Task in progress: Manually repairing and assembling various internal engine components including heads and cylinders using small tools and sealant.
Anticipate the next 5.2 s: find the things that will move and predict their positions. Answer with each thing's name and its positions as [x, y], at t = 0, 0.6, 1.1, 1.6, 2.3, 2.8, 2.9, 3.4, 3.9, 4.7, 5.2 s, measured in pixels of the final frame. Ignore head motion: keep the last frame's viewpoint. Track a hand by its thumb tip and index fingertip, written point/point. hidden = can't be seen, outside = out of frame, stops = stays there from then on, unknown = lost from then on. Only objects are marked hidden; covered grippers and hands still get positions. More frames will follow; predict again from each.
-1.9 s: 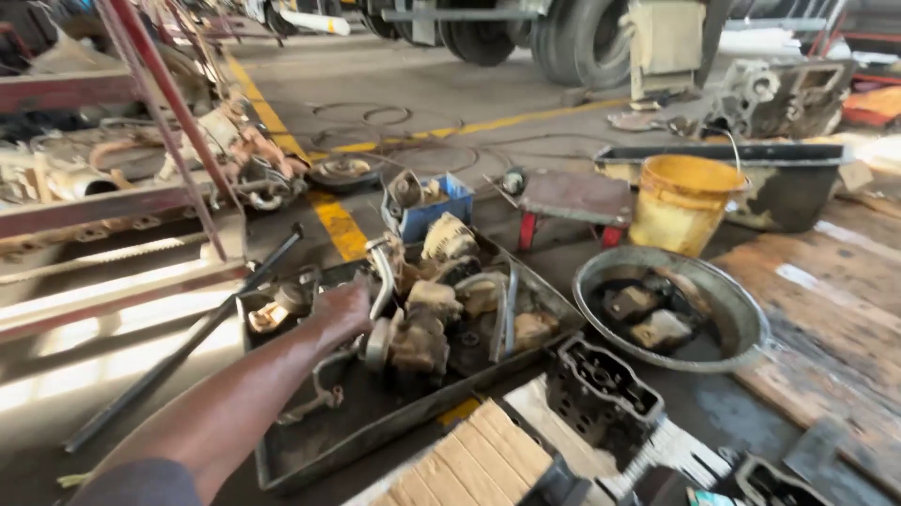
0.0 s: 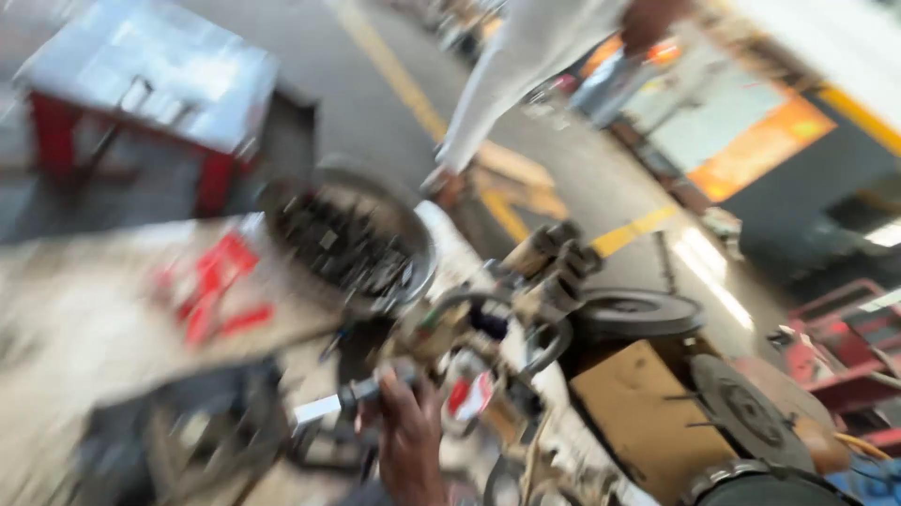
black-handled screwdriver: [352, 396] [239, 474] outside [329, 420] outside outside outside outside outside outside outside
left hand: [416, 435]/[400, 421] outside/[90, 505] outside outside outside outside outside outside outside outside outside

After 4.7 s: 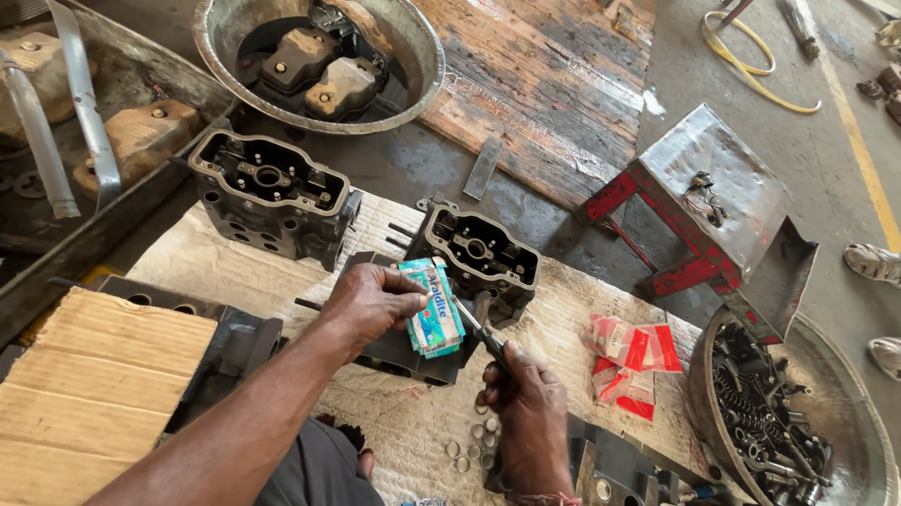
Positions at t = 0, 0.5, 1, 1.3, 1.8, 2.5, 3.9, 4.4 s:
black-handled screwdriver: [490, 340] [486, 330] [491, 330] [491, 331] [526, 318] [539, 299] [488, 373] [482, 352]
small round metal core plug: [427, 297] [436, 296] [442, 298] [448, 297] [472, 295] [512, 336] [435, 274] [446, 281]
left hand: [424, 301]/[421, 299] [431, 304]/[429, 300] [434, 304]/[434, 299] [439, 306]/[442, 300] [461, 316]/[465, 310] [499, 342]/[506, 339] [442, 290]/[431, 276] [451, 290]/[440, 280]
right hand: [515, 348]/[500, 355] [494, 346]/[495, 328] [496, 349]/[502, 329] [502, 350]/[503, 332] [534, 342]/[525, 320] [524, 341]/[528, 327] [493, 390]/[498, 358] [484, 373]/[488, 345]

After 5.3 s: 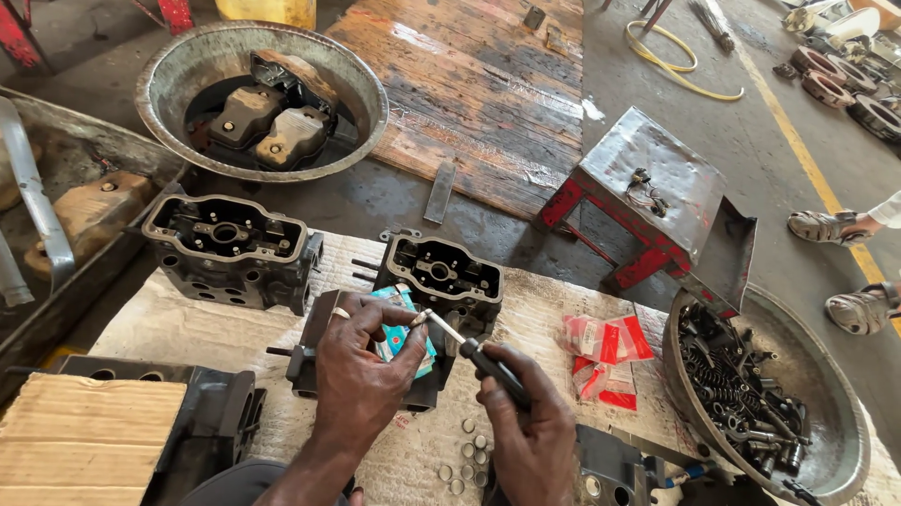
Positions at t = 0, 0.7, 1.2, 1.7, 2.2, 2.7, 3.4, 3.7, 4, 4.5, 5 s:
black-handled screwdriver: [479, 357] [494, 366] [494, 366] [487, 371] [476, 372] [595, 392] outside outside outside outside [554, 475]
small round metal core plug: [420, 319] [433, 323] [432, 326] [432, 322] [423, 314] [407, 311] [529, 425] [575, 468] [577, 460] [585, 461] [577, 465]
left hand: [424, 333]/[416, 323] [443, 339]/[436, 330] [438, 341]/[430, 329] [441, 343]/[433, 330] [430, 340]/[420, 323] [419, 324]/[419, 319] [610, 489]/[603, 466] outside/[598, 474] outside/[605, 469] outside/[606, 471] [586, 483]/[586, 473]
right hand: [486, 383]/[488, 352] [522, 386]/[502, 363] [504, 397]/[506, 360] [511, 394]/[495, 367] [505, 394]/[482, 372] [616, 418]/[597, 394] outside outside outside outside outside

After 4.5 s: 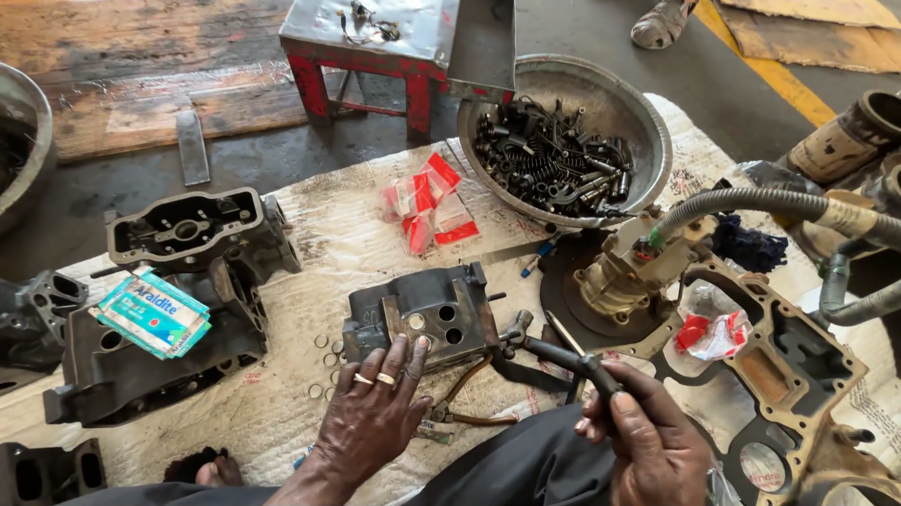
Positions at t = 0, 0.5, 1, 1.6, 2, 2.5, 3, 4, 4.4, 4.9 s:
black-handled screwdriver: [595, 371] [341, 383] [304, 346] [301, 339] [303, 336] [300, 342] [303, 340] [304, 338] [318, 349] [419, 413]
ball-peen hammer: [549, 351] [549, 351] [576, 362] [460, 373] [458, 371] [456, 371] [448, 383] [425, 378] [522, 363] [643, 417]
left hand: [427, 403]/[413, 345] [367, 374]/[386, 360] [316, 338]/[309, 325] [312, 330]/[315, 317] [313, 331]/[317, 318] [310, 331]/[316, 320] [312, 332]/[319, 322] [314, 332]/[325, 327] [331, 348]/[329, 326] [417, 425]/[406, 342]
right hand: [619, 397]/[607, 366] [462, 407]/[474, 357] [582, 391]/[573, 346] [454, 413]/[465, 359] [453, 409]/[461, 355] [456, 413]/[462, 357] [450, 417]/[458, 364] [432, 413]/[431, 364] [513, 411]/[534, 356] [643, 465]/[667, 408]

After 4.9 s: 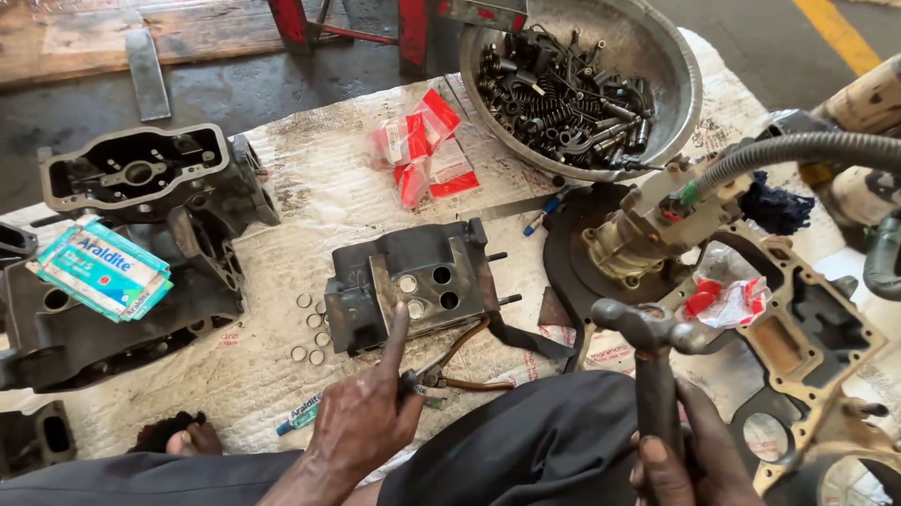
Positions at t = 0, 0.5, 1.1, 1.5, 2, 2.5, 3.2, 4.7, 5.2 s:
black-handled screwdriver: [410, 382] [437, 375] [356, 395] [333, 374] [327, 378] [328, 376] [384, 396] [370, 407] [336, 386]
ball-peen hammer: [655, 391] [656, 394] [450, 344] [434, 350] [422, 353] [435, 357] [519, 346] [436, 349] [425, 357]
left hand: [408, 395]/[395, 306] [432, 389]/[422, 303] [369, 400]/[348, 320] [345, 384]/[311, 310] [340, 381]/[306, 308] [340, 382]/[306, 309] [387, 391]/[363, 315] [381, 413]/[358, 333] [352, 393]/[316, 319]
right hand: [653, 444]/[682, 383] [657, 443]/[680, 388] [456, 386]/[463, 330] [447, 387]/[453, 331] [431, 387]/[442, 333] [445, 394]/[454, 338] [517, 400]/[537, 346] [441, 386]/[449, 331] [435, 390]/[444, 333]

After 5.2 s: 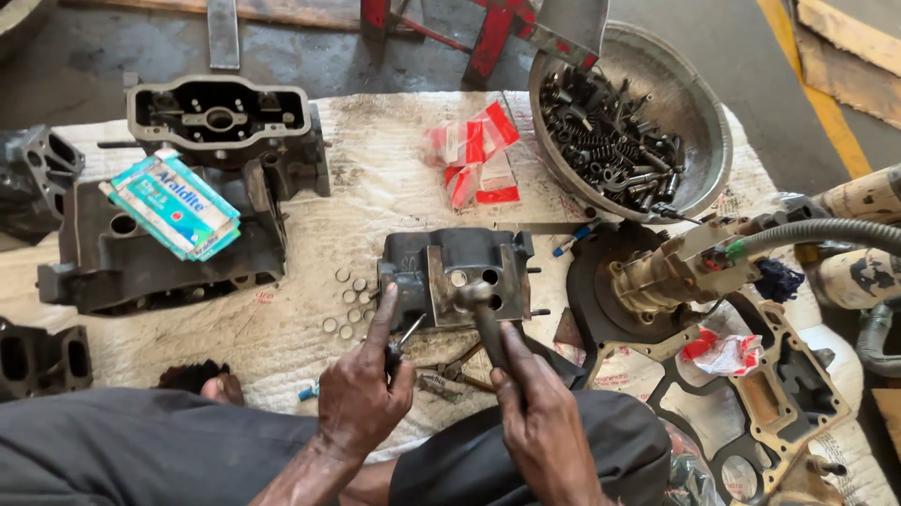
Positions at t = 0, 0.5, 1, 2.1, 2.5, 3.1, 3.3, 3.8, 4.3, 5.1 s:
black-handled screwdriver: [393, 353] [390, 354] [436, 371] [455, 364] [460, 322] [472, 323] [467, 329] [458, 320] [473, 344] [375, 315]
ball-peen hammer: [490, 337] [485, 337] [600, 357] [623, 380] [627, 382] [623, 387] [624, 388] [614, 392] [616, 390] [501, 324]
left hand: [404, 362]/[387, 285] [401, 363]/[383, 286] [438, 373]/[428, 300] [455, 371]/[456, 293] [463, 335]/[455, 257] [463, 337]/[471, 266] [454, 344]/[469, 275] [453, 338]/[456, 264] [464, 359]/[467, 281] [383, 325]/[386, 243]
right hand: [497, 369]/[510, 318] [492, 374]/[502, 322] [595, 406]/[621, 349] [621, 420]/[648, 373] [626, 427]/[651, 377] [624, 428]/[647, 381] [623, 431]/[647, 380] [616, 428]/[639, 379] [618, 432]/[641, 389] [506, 361]/[519, 310]

